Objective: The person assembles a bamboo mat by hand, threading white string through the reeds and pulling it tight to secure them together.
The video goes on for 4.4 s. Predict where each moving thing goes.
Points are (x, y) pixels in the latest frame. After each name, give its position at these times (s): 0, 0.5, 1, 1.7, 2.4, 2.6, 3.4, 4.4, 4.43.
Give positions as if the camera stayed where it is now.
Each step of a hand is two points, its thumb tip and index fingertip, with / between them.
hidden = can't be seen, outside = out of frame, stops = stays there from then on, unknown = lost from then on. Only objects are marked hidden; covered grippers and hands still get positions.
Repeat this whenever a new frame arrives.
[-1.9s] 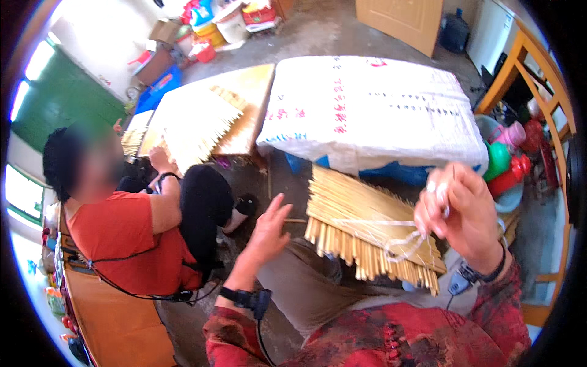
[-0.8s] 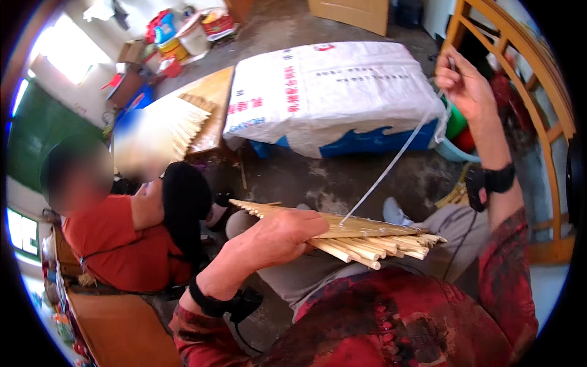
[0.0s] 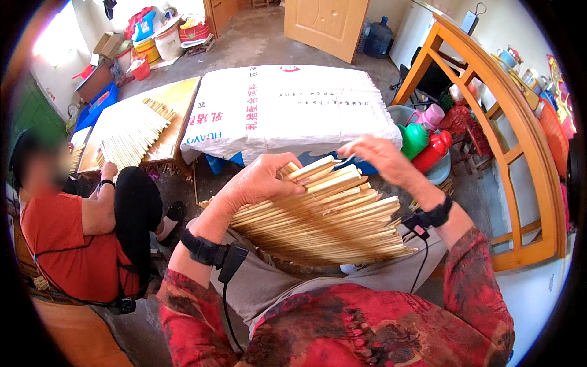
bamboo reed mat: (316, 217) (286, 199) (275, 195) (310, 180) (299, 193) (296, 192) (296, 188) (284, 252) (284, 251)
white string with needle: (347, 160) (327, 157) (308, 154) (268, 204) (280, 239) (277, 223) (276, 205) (278, 229) (278, 229)
left hand: (301, 191)/(300, 175) (282, 205)/(277, 161) (281, 196)/(268, 178) (257, 236)/(253, 220) (261, 249)/(254, 235) (262, 250)/(254, 237) (260, 254)/(251, 241) (261, 279)/(255, 272) (261, 278)/(255, 271)
right hand: (360, 149)/(351, 153) (305, 173)/(293, 187) (312, 151)/(307, 162) (278, 203)/(275, 214) (284, 240)/(283, 240) (287, 228)/(290, 230) (293, 188)/(290, 198) (299, 259)/(299, 261) (298, 259)/(298, 262)

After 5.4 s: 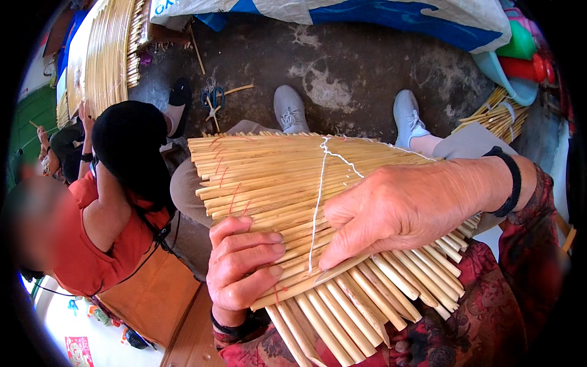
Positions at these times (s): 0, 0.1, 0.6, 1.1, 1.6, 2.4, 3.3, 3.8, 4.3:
bamboo reed mat: (328, 234) (329, 233) (318, 246) (329, 182) (337, 179) (312, 200) (307, 205) (299, 212) (299, 214)
white string with needle: (323, 174) (323, 173) (313, 211) hidden hidden (308, 145) (316, 139) (320, 130) (323, 138)
left hand: (284, 274)/(275, 273) (284, 272)/(275, 272) (291, 252)/(276, 244) (299, 144)/(267, 107) (299, 148)/(277, 107) (289, 186)/(273, 168) (292, 190)/(275, 181) (292, 195)/(273, 186) (291, 193)/(273, 186)
right hand: (355, 265)/(345, 265) (355, 266)/(343, 265) (360, 249)/(350, 246) (356, 107)/(345, 100) (362, 100)/(345, 98) (362, 160)/(325, 175) (370, 150)/(337, 158) (378, 142)/(337, 162) (377, 150)/(334, 166)

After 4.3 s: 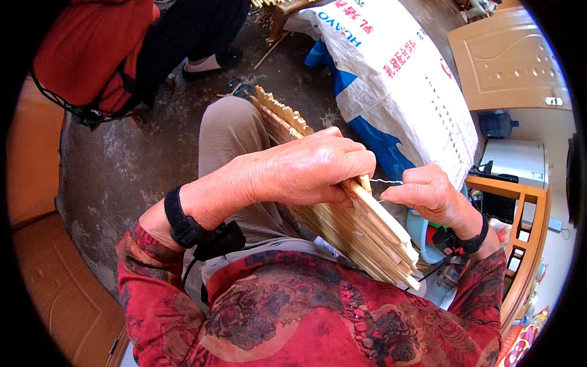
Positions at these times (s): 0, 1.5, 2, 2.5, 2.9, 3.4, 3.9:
bamboo reed mat: (347, 209) (346, 210) (352, 207) (364, 185) (367, 187) (368, 192) (365, 195)
left hand: (344, 195)/(359, 182) (344, 194)/(358, 181) (351, 191)/(367, 174) (383, 149)/(405, 119) (381, 158)/(389, 132) (361, 173)/(371, 147) (355, 174)/(366, 150)
right hand: (400, 202)/(388, 195) (393, 206)/(383, 199) (388, 200)/(382, 194) (417, 161)/(407, 150) (409, 167)/(407, 162) (396, 188)/(390, 176) (387, 195)/(374, 166)

